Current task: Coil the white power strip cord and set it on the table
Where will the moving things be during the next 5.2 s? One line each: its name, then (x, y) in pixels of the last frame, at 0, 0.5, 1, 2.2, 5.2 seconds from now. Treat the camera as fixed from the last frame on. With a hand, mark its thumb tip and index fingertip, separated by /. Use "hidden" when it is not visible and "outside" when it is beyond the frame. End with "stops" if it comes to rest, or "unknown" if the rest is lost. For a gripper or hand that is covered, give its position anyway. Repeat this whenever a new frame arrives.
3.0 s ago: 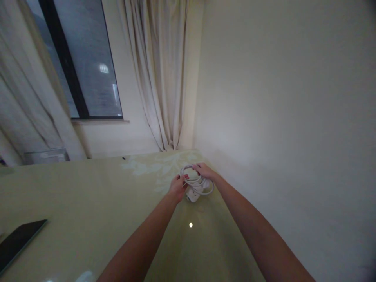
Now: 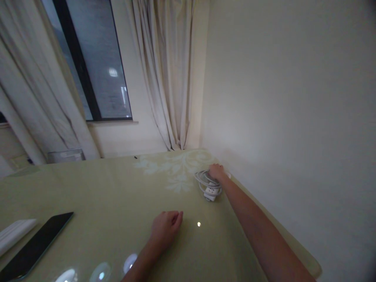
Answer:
white power strip with cord: (210, 189) (211, 186) (175, 192) (173, 188) (170, 205)
left hand: (182, 212)/(175, 226) (182, 211)/(175, 224) (149, 196)/(167, 191) (125, 195)/(118, 204) unknown
right hand: (207, 172)/(209, 168) (206, 158)/(207, 157) (176, 155)/(172, 164) (189, 156)/(191, 158) (185, 158)/(180, 155)

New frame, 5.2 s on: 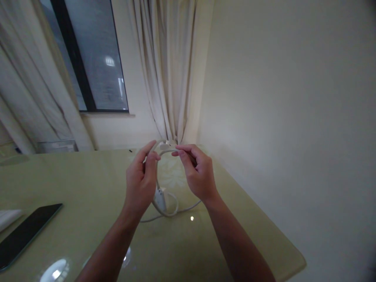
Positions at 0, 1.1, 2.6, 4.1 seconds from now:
white power strip with cord: (162, 199) (160, 203) (163, 190) (164, 174)
right hand: (180, 151)/(175, 149) (176, 158)/(173, 145) (247, 194)/(227, 187) (176, 150)/(177, 149)

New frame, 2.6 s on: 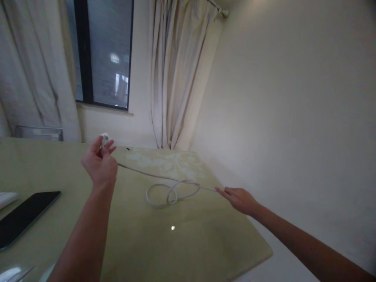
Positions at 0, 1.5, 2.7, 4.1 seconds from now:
white power strip with cord: (164, 186) (169, 171) (170, 185) (173, 183)
left hand: (105, 144)/(101, 137) (159, 159)/(161, 161) (165, 175)/(167, 177) (162, 199)/(166, 198)
right hand: (231, 196)/(216, 190) (182, 153)/(182, 152) (185, 152)/(185, 152) (188, 153)/(184, 152)

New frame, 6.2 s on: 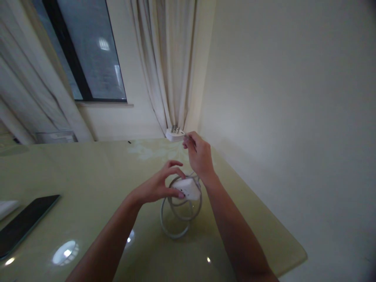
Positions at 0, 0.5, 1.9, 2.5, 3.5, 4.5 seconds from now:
white power strip with cord: (184, 191) (152, 153) (141, 143) (156, 155) (175, 196) (171, 180)
left hand: (183, 197)/(184, 183) (152, 151)/(149, 146) (141, 157)/(138, 131) (153, 164)/(155, 152) (181, 184)/(176, 188) (163, 193)/(172, 180)
right hand: (185, 138)/(182, 141) (168, 148)/(169, 158) (163, 149)/(159, 152) (183, 139)/(178, 140) (174, 144)/(170, 152) (183, 179)/(179, 176)

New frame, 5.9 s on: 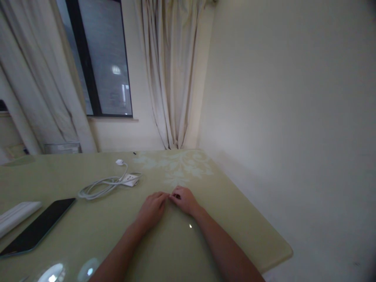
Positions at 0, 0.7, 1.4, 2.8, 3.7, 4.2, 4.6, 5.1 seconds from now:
white power strip with cord: (125, 181) (141, 180) (183, 176) (160, 194) (160, 198) (161, 200) (164, 205) (165, 210)
left hand: (159, 201)/(167, 193) (136, 189)/(132, 197) (177, 208)/(179, 196) (139, 181)/(138, 175) (151, 196)/(157, 190) (157, 188)/(160, 184) (154, 186)/(155, 187) (160, 187)/(159, 188)
right hand: (169, 197)/(171, 200) (167, 194)/(171, 201) (174, 181)/(169, 183) (167, 195)/(165, 191) (164, 193)/(162, 191) (163, 198)/(157, 186) (168, 189)/(165, 186) (185, 175)/(182, 179)

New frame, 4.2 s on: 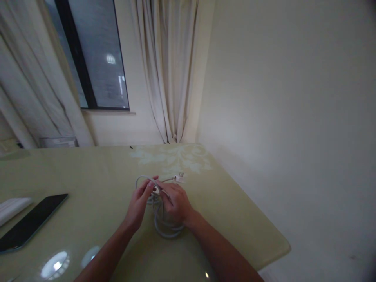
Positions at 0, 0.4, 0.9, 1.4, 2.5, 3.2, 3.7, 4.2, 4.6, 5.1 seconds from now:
white power strip with cord: (157, 196) (160, 201) (161, 205) (150, 199) (152, 179) (153, 169) (158, 157) (159, 157) (172, 160) (177, 167)
left hand: (154, 183)/(157, 179) (151, 181)/(152, 183) (156, 182)/(156, 183) (147, 180)/(148, 183) (155, 175)/(146, 177) (154, 171)/(144, 164) (158, 162)/(151, 156) (160, 165)/(156, 156) (162, 166)/(162, 172) (164, 168)/(167, 171)
right hand: (159, 194)/(154, 181) (165, 185)/(162, 182) (183, 170)/(180, 174) (187, 168)/(183, 168) (179, 167)/(178, 170) (178, 156)/(178, 158) (155, 161)/(158, 156) (164, 152)/(162, 158) (180, 145)/(178, 150) (189, 138)/(185, 145)

